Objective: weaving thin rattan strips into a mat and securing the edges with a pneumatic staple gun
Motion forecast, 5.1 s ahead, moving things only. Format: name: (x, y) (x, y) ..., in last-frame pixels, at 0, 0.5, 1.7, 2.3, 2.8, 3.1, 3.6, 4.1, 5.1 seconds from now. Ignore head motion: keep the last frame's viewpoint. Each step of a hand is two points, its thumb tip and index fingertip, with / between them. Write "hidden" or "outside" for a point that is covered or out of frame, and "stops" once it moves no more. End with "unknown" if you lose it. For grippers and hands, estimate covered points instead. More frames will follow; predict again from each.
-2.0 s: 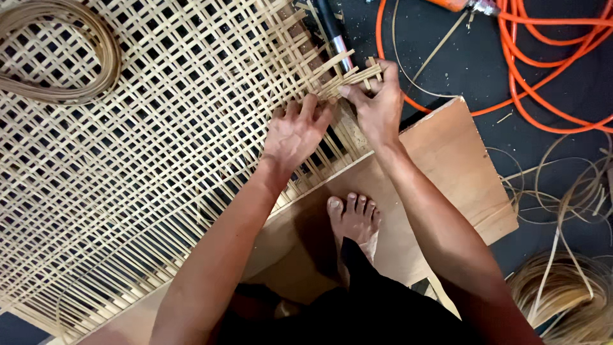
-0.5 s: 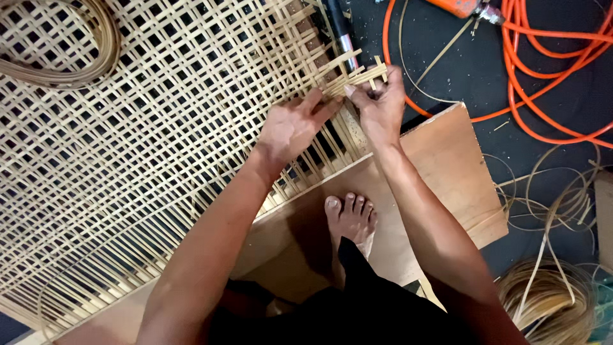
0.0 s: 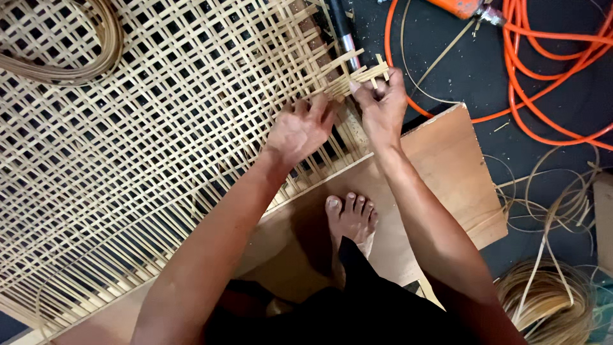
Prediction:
orange pneumatic staple gun: (458, 7) hidden (410, 108) (409, 109) (413, 107) (414, 107) (422, 96) outside (420, 44)
left hand: (327, 114)/(329, 108) (324, 116)/(332, 102) (319, 121)/(328, 108) (318, 123)/(329, 109) (319, 122)/(330, 108) (319, 122)/(329, 110) (331, 123)/(332, 109) (220, 231)/(242, 207) (150, 294)/(138, 288)

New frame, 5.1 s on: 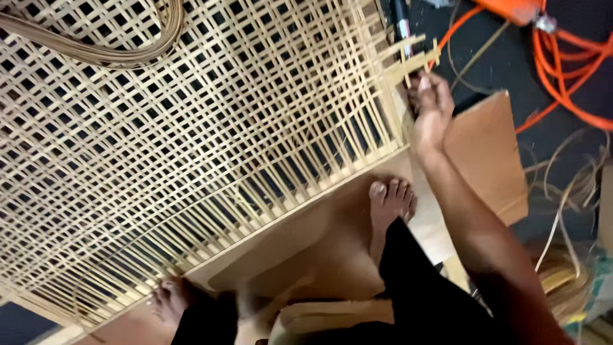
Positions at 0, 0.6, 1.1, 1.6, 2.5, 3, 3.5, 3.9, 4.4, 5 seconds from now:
long thin rattan strip: (201, 201) (201, 201) (201, 201) (201, 198) (184, 195) (156, 217) (107, 214) (77, 209) (264, 156) (275, 151)
left hand: (175, 286)/(161, 281) (175, 278)/(167, 273) (30, 309)/(33, 308) (99, 286)/(65, 286) (36, 290)/(43, 291) (23, 305)/(20, 307) (184, 271)/(178, 267) (176, 267)/(163, 262) (215, 208)/(222, 207) (237, 227)/(230, 196)
right hand: (426, 82)/(421, 74) (412, 78)/(415, 83) (407, 131)/(414, 131) (337, 143)/(322, 148) (328, 161)/(324, 156) (264, 191)/(248, 188) (190, 223)/(174, 207) (191, 210)/(188, 206) (232, 187)/(230, 181) (259, 187)/(270, 190)

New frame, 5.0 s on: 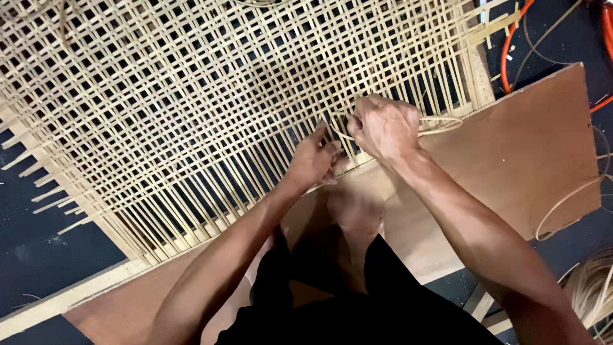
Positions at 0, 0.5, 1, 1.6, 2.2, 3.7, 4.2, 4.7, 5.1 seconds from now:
long thin rattan strip: (347, 118) (343, 140) (346, 125) (338, 131) (331, 129) (327, 134) (325, 135) (319, 137) (324, 136)
left hand: (337, 146)/(326, 126) (321, 131)/(324, 124) (331, 140)/(332, 135) (315, 139)/(316, 139) (313, 141)/(314, 143) (296, 143)/(296, 142) (284, 150)/(284, 151) (276, 157)/(276, 157) (272, 155)/(270, 155)
right hand: (354, 120)/(363, 124) (349, 125)/(355, 128) (361, 123)/(366, 128) (358, 133)/(355, 132) (352, 131)/(346, 131) (361, 130)/(357, 133) (365, 129)/(362, 128) (357, 136)/(352, 134) (362, 132)/(359, 133)

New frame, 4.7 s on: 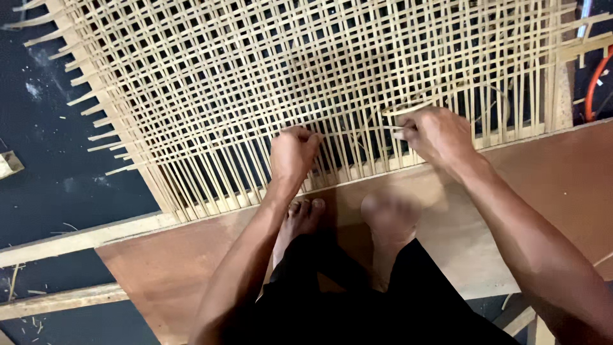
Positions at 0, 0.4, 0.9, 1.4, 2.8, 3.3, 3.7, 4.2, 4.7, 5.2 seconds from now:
long thin rattan strip: (362, 130) (364, 132) (352, 132) (346, 134) (268, 145) (303, 140) (304, 138) (289, 134) (216, 155) (260, 148)
left hand: (320, 141)/(320, 142) (317, 139)/(315, 139) (305, 144)/(301, 146) (300, 152)/(303, 152) (154, 170)/(145, 166) (224, 174)/(216, 142) (252, 153)/(242, 155) (233, 149)/(229, 155) (109, 185)/(107, 189) (215, 164)/(221, 161)
right hand: (408, 135)/(403, 132) (416, 133)/(411, 133) (405, 133)/(399, 130) (402, 136)/(395, 134) (384, 132)/(388, 128) (393, 131)/(399, 123) (422, 96)/(403, 107) (393, 108)/(383, 111) (274, 138)/(285, 108) (290, 152)/(303, 143)

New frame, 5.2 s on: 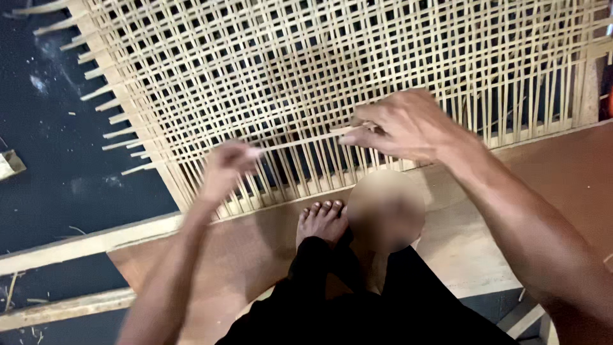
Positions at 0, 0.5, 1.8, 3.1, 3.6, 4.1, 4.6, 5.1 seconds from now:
long thin rattan strip: (302, 142) (334, 150) (334, 147) (321, 150) (312, 150) (322, 156) (306, 154) (295, 156)
left hand: (248, 159)/(253, 156) (323, 149)/(323, 145) (313, 145)/(313, 146) (299, 153)/(296, 148) (286, 156)/(288, 159) (288, 155)/(285, 155) (277, 157)/(275, 156) (266, 162)/(268, 161)
right hand: (342, 145)/(351, 136) (346, 156)/(360, 168) (353, 163)/(357, 159) (353, 162)/(354, 157) (341, 158)/(341, 155) (358, 167)/(354, 163) (341, 161)/(340, 159) (335, 160)/(333, 159)

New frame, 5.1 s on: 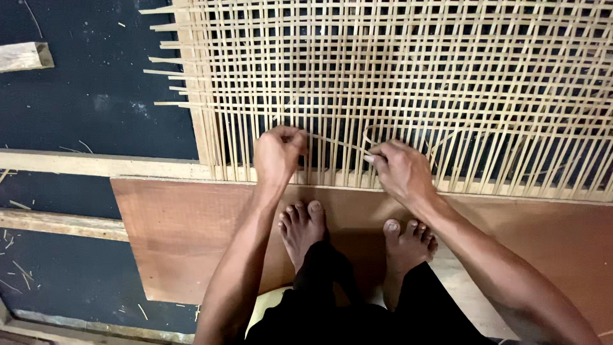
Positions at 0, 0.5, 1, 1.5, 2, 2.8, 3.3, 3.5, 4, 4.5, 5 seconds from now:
long thin rattan strip: (337, 143) (343, 146) (341, 143) (328, 140) (331, 142) (331, 145) (328, 146) (321, 143) (312, 142) (315, 145) (306, 143)
left hand: (308, 140)/(308, 139) (304, 137)/(302, 137) (293, 134)/(289, 133) (282, 139)/(283, 138) (274, 138)/(272, 135) (277, 144)/(281, 146) (275, 141)/(275, 139) (265, 139)/(265, 139) (259, 142)/(258, 142) (253, 136)/(249, 134) (237, 135)/(235, 135)
right hand: (377, 160)/(373, 158) (384, 166)/(382, 162) (388, 169)/(388, 164) (377, 154)/(374, 152) (385, 163)/(389, 161) (388, 170)/(388, 166) (386, 170)/(385, 167) (378, 164)/(378, 162) (370, 159)/(371, 155) (384, 168)/(380, 163) (379, 168)/(370, 153)

